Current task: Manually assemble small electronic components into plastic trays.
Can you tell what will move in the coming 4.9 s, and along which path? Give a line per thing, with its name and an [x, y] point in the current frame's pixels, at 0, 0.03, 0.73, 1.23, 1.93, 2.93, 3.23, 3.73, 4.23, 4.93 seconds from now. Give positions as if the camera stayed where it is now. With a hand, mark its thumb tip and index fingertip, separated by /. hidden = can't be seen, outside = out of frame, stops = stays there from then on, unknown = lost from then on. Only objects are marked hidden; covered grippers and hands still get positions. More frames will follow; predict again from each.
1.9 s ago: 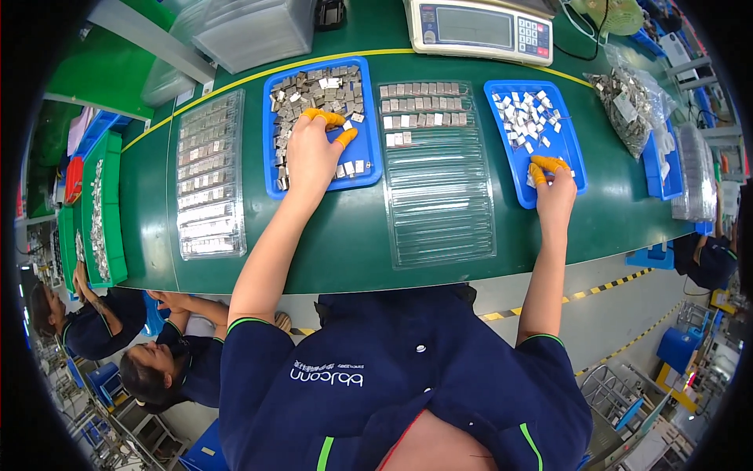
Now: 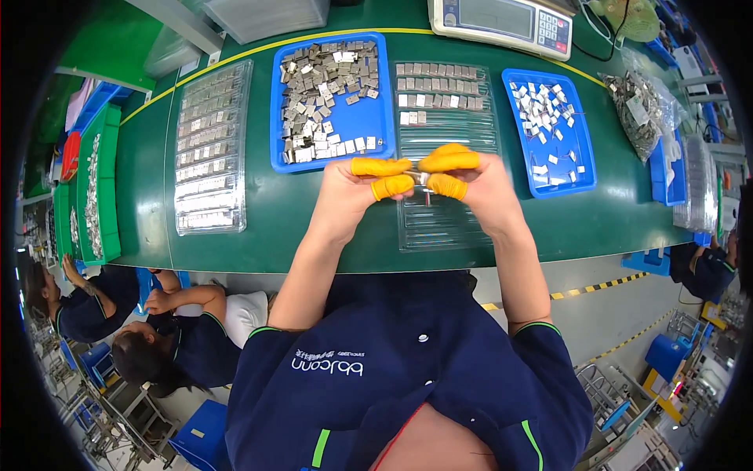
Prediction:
small metal shell: [413, 179] [416, 181] [426, 141] [433, 116] stops
small metal shell: hidden hidden hidden hidden [368, 129] [406, 164] [411, 174] [410, 183] [421, 143] [441, 117]
white wired component: hidden hidden hidden hidden hidden [420, 163] [421, 176] [419, 183] hidden hidden
left hand: [399, 176]/[403, 161] [400, 179]/[407, 165] [352, 129]/[351, 113] [349, 105]/[337, 98] [362, 135]/[361, 119] [397, 172]/[398, 151] [400, 179]/[403, 161] [397, 185]/[403, 170] [399, 158]/[400, 141] [358, 96]/[347, 86]
right hand: [428, 178]/[424, 162] [426, 180]/[421, 166] [449, 124]/[449, 116] [564, 148]/[567, 142] [561, 159]/[568, 152] [428, 175]/[433, 156] [433, 182]/[433, 163] [418, 189]/[414, 170] [433, 150]/[436, 134] [514, 120]/[518, 108]

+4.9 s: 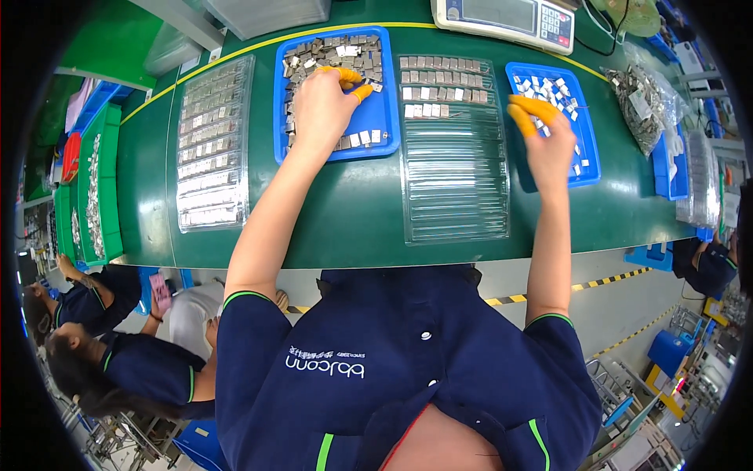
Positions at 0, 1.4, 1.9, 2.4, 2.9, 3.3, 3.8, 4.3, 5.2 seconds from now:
small metal shell: hidden [409, 155] [414, 152] [415, 152] [420, 165] [428, 179] [436, 168] [454, 109] [456, 111]
white wired component: hidden [531, 110] [550, 121] [429, 149] [431, 166] [436, 181] hidden hidden hidden
left hand: [362, 90]/[350, 80] [393, 162]/[399, 146] [402, 162]/[402, 146] [403, 165]/[403, 145] [407, 176]/[407, 158] [415, 185]/[417, 168] [423, 177]/[426, 158] [352, 106]/[351, 92] [363, 121]/[365, 103]
right hand: [518, 114]/[522, 103] [535, 118]/[543, 104] [550, 128]/[555, 117] [442, 158]/[440, 139] [442, 177]/[441, 163] [441, 189]/[438, 173] [443, 178]/[443, 163] [466, 125]/[467, 114] [559, 160]/[566, 155]

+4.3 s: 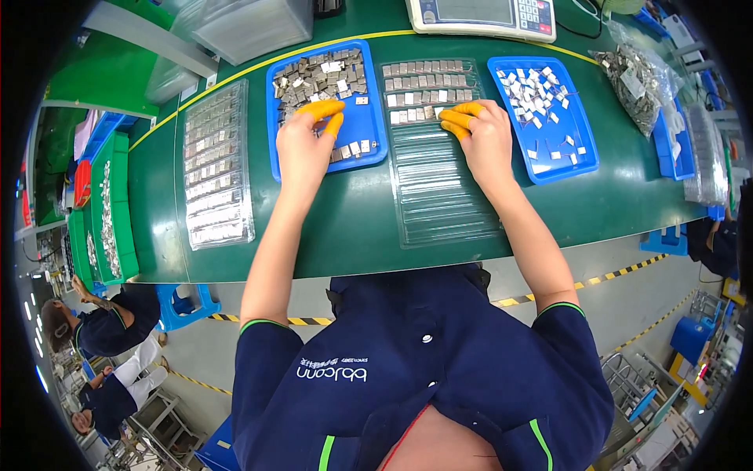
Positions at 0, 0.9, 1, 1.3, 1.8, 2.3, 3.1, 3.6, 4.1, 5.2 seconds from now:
small metal shell: hidden [355, 124] [365, 133] [384, 140] [385, 150] [402, 162] hidden hidden hidden [443, 165]
white wired component: hidden hidden hidden [444, 137] [408, 148] [413, 165] hidden hidden hidden hidden
left hand: [340, 120]/[338, 107] [349, 133]/[351, 116] [351, 137]/[353, 122] [373, 150]/[376, 134] [381, 162]/[377, 143] [393, 176]/[390, 157] [364, 171]/[366, 155] [367, 186]/[370, 182] [391, 167]/[392, 168] [354, 204]/[345, 195]
right hand: [453, 126]/[453, 115] [553, 151]/[560, 144] [558, 142]/[565, 137] [453, 143]/[451, 116] [414, 159]/[412, 137] [422, 172]/[417, 156] [387, 174]/[388, 158] [384, 191]/[377, 164] [406, 175]/[402, 163] [457, 168]/[454, 160]

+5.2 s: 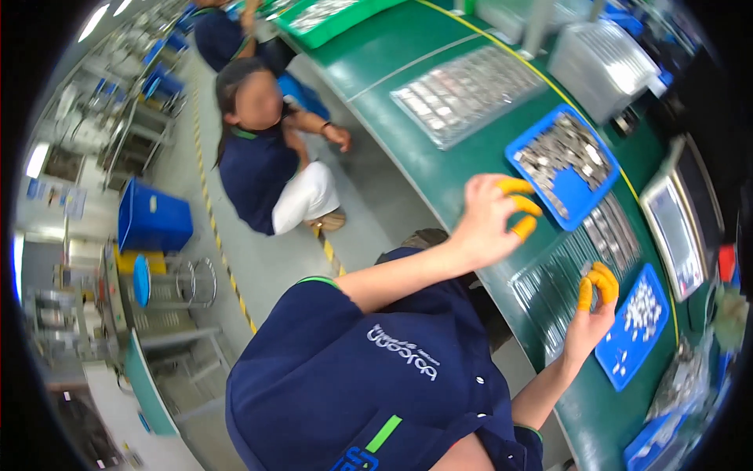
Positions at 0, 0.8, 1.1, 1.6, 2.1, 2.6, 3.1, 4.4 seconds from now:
small metal shell: [586, 270] hidden hidden hidden hidden [607, 250] stops
left hand: [526, 222]/[532, 212] [574, 263]/[593, 242] [577, 270]/[592, 245] [576, 262]/[593, 235] [573, 261]/[592, 237] [566, 174]/[573, 155] [572, 159]/[574, 150] [564, 232]/[570, 226]
right hand: [584, 281]/[590, 275] [606, 268]/[611, 262] [602, 269]/[608, 262] [598, 263]/[606, 255] [596, 263]/[603, 254] [621, 261]/[636, 252] [598, 334]/[607, 329] [584, 259]/[595, 249]

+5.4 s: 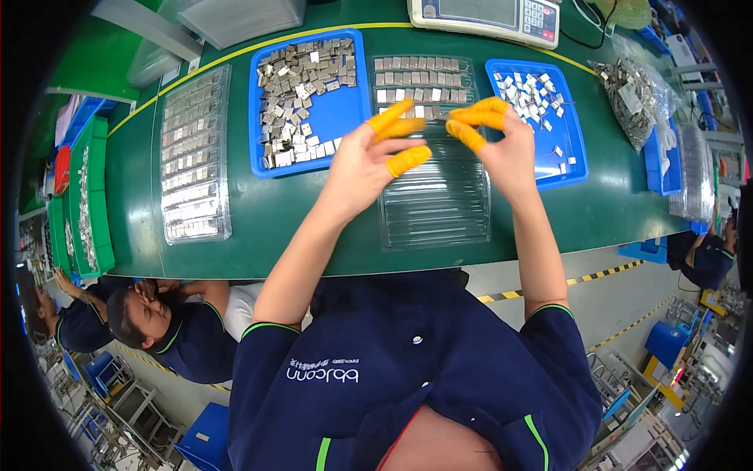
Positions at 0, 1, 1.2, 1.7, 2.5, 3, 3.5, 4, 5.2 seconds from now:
small metal shell: hidden hidden hidden [347, 111] [425, 157] [421, 162] [436, 180] [451, 163] [462, 112]
white wired component: hidden hidden hidden [534, 128] [437, 149] [430, 163] [441, 183] hidden hidden
left hand: [416, 143]/[413, 115] [320, 98]/[310, 86] [320, 98]/[310, 88] [334, 115]/[338, 102] [414, 164]/[414, 140] [403, 163]/[407, 143] [419, 179]/[424, 161] [432, 167]/[438, 149] [455, 159]/[444, 119]
right hand: [459, 132]/[461, 119] [531, 138]/[541, 131] [548, 131]/[556, 121] [536, 141]/[538, 125] [448, 162]/[448, 143] [442, 174]/[443, 156] [441, 186]/[441, 167] [451, 172]/[455, 157] [480, 126]/[475, 113]

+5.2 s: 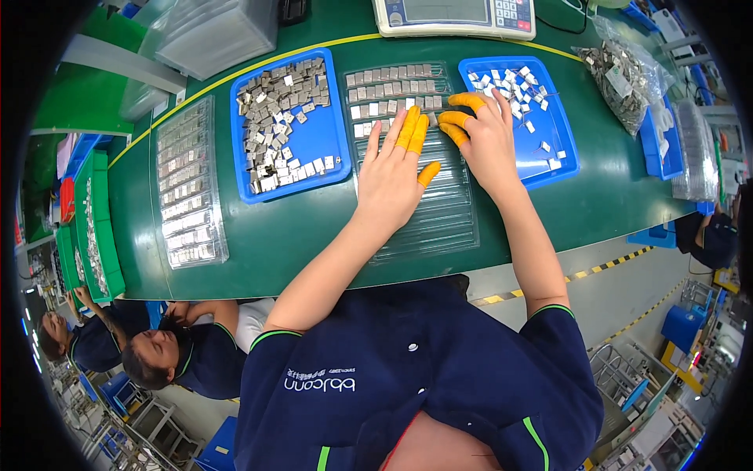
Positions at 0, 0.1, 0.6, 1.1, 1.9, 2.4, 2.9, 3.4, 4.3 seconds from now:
small metal shell: hidden hidden hidden hidden hidden [374, 194] [366, 158] [381, 152] hidden
white wired component: hidden hidden hidden hidden [375, 171] [383, 197] hidden hidden hidden
left hand: [435, 166]/[419, 127] [436, 169]/[419, 128] [314, 140]/[300, 113] [304, 124]/[290, 116] unknown
right hand: [457, 128]/[451, 116] [455, 130]/[449, 116] [528, 129]/[536, 122] [537, 129]/[542, 119] [385, 180]/[383, 159] [381, 202]/[378, 174] [374, 179]/[371, 162] [391, 166]/[391, 142] [440, 239]/[430, 212]

